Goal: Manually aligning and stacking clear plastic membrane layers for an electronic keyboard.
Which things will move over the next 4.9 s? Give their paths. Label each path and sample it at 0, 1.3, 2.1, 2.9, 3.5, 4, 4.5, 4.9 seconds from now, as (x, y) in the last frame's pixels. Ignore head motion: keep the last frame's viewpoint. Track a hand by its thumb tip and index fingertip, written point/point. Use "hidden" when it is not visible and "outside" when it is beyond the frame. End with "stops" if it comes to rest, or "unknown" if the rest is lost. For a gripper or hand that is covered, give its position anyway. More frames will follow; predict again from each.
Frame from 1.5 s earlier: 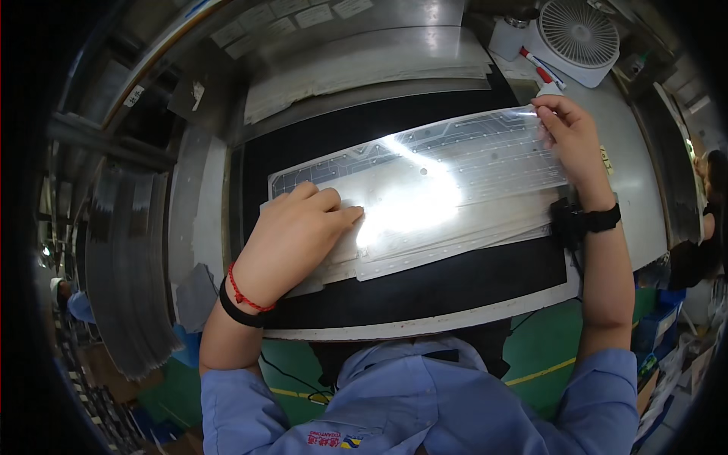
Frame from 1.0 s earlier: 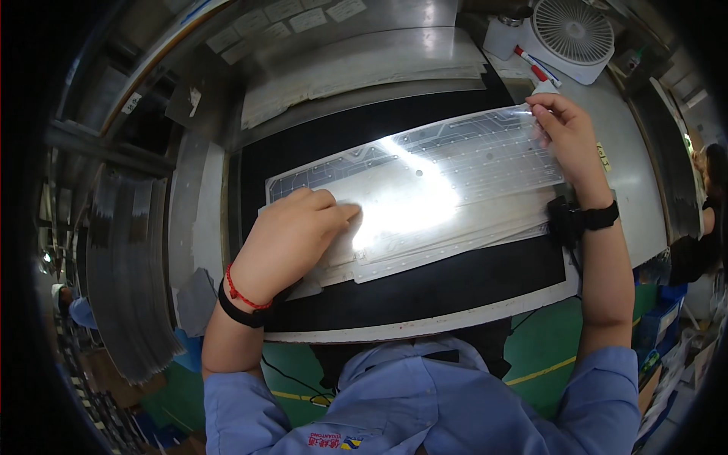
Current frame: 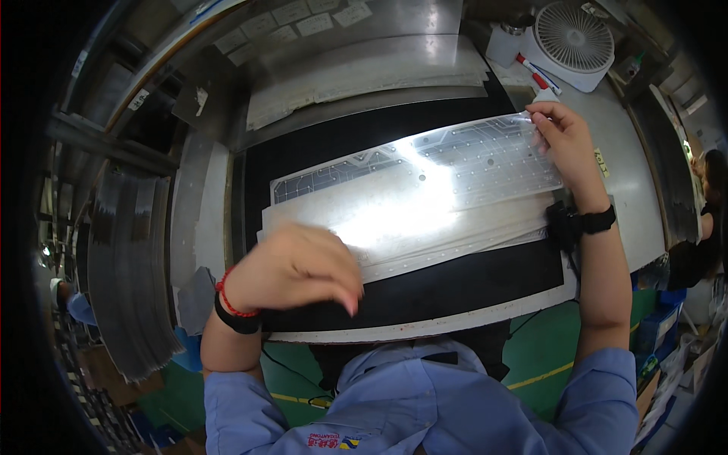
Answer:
clear keyboard membrane sheet: (419, 179) (419, 171) (404, 141) (387, 119) (352, 79) stops
clear keyboard membrane sheet: hidden hidden hidden hidden (402, 205) (410, 188) (408, 172) (403, 140)
left hand: (350, 307)/(360, 290) (279, 155)/(286, 149) (266, 141)/(280, 146) (249, 137)/(264, 132) (250, 137)/(264, 129) (275, 148)/(293, 145) (285, 156)/(291, 145) (280, 149)/(291, 149)
right hand: (535, 115)/(526, 110) (542, 111)/(534, 104) (546, 107)/(536, 100) (536, 117)/(531, 100) (524, 132)/(517, 124) (537, 120)/(534, 124) (538, 114)/(529, 114) (545, 107)/(535, 109)

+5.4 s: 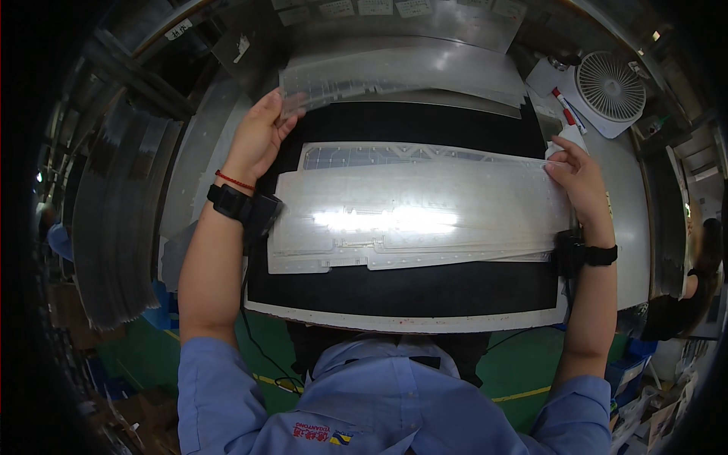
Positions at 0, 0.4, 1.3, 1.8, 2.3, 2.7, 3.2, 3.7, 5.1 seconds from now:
clear keyboard membrane sheet: (432, 182) (435, 175) (438, 124) (438, 129) (427, 172) (428, 178) (428, 177) (428, 176) (439, 116)
left hand: (279, 94)/(292, 93) (293, 97)/(309, 101) (298, 102)/(310, 106) (300, 103)/(306, 95) (322, 127)/(327, 113) (353, 170)/(362, 151) (354, 167)/(358, 142) (352, 165)/(358, 141) (294, 98)/(305, 110)
right hand: (551, 161)/(551, 140) (560, 151)/(554, 151) (578, 139)/(567, 144) (578, 141)/(572, 135) (561, 151)/(556, 146) (555, 150)/(551, 147) (557, 148)/(552, 146) (556, 151)/(551, 145) (584, 140)/(573, 143)

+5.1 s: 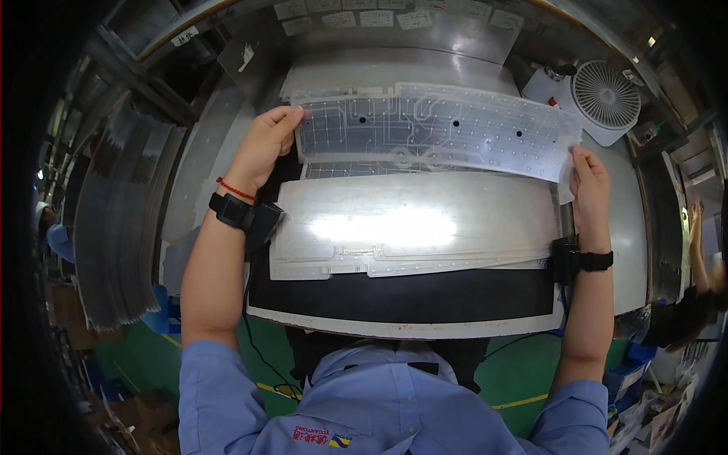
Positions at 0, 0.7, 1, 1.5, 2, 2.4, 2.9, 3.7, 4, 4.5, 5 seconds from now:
clear keyboard membrane sheet: (437, 129) (434, 130) (407, 90) (404, 81) (404, 81) hidden hidden hidden hidden hidden hidden
clear keyboard membrane sheet: (430, 193) (430, 193) (430, 193) (430, 193) (436, 159) (432, 139) (436, 117) (435, 138) (432, 118) (434, 127) (408, 83)
left hand: (296, 109)/(307, 121) (298, 115)/(303, 113) (278, 103)/(286, 99) (283, 105)/(294, 110) (313, 125)/(328, 133) (303, 117)/(313, 122) (293, 111)/(307, 115) (298, 114)/(308, 116) (289, 108)/(302, 111) (299, 116)/(304, 114) (275, 98)/(283, 94)
right hand: (579, 150)/(568, 152) (568, 155)/(566, 140) (558, 160)/(555, 150) (549, 180)/(545, 162) (567, 156)/(559, 159) (569, 152)/(560, 153) (582, 149)/(569, 151) (571, 152)/(563, 152) (580, 148)/(570, 149) (566, 158)/(565, 142) (548, 167)/(541, 157)

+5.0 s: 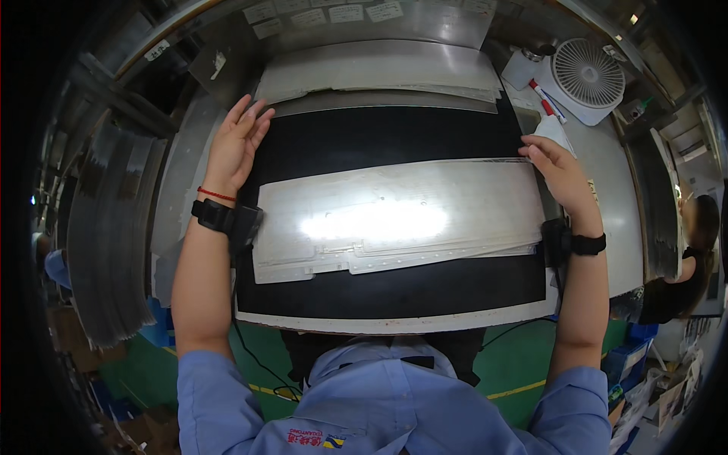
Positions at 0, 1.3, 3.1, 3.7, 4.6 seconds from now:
clear keyboard membrane sheet: (400, 202) (400, 200) (403, 125) (403, 120) (411, 123)
left hand: (248, 102)/(256, 97) (283, 130)/(286, 130) (267, 113)/(276, 116) (266, 113)/(275, 119) (284, 145)/(283, 152)
right hand: (531, 149)/(524, 140) (524, 165)/(523, 165) (540, 138)/(534, 129) (543, 138)/(540, 139) (544, 138)/(539, 140)

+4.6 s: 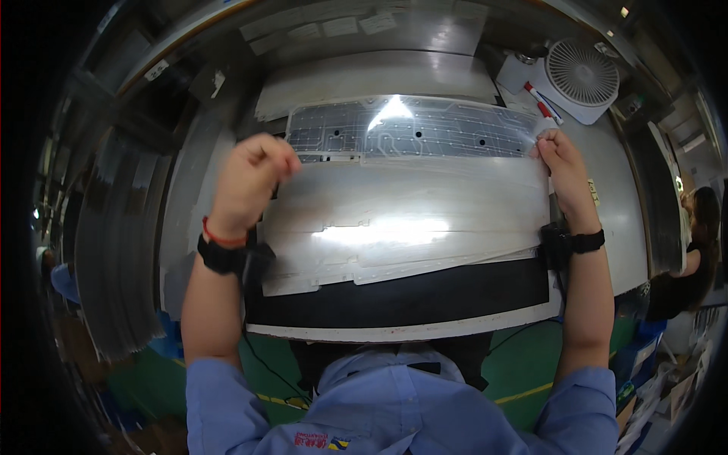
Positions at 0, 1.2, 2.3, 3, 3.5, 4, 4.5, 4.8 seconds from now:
clear keyboard membrane sheet: (409, 133) (398, 115) (392, 140) (379, 83) stops
left hand: (285, 162)/(285, 169) (264, 129)/(274, 129) (267, 128)/(275, 130) (254, 122)/(263, 118) (317, 173)/(323, 174) (343, 215)/(358, 207) stops
right hand: (541, 141)/(537, 143) (539, 140)/(531, 139) (545, 138)/(537, 135) (523, 166)/(519, 151) (528, 154)/(523, 147) stops

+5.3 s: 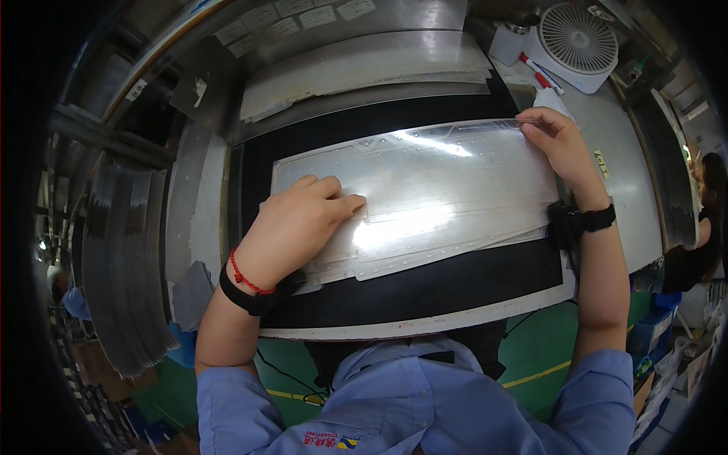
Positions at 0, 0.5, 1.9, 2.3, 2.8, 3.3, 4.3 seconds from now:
clear keyboard membrane sheet: (411, 171) (412, 170) (408, 140) (397, 127) (395, 122) (362, 72) (362, 72)
left hand: (339, 213)/(354, 203) (358, 235)/(362, 195) (267, 134)/(282, 140) (261, 135)/(273, 134) (257, 134)/(268, 133) (243, 127)/(255, 121) (282, 152)/(286, 144)

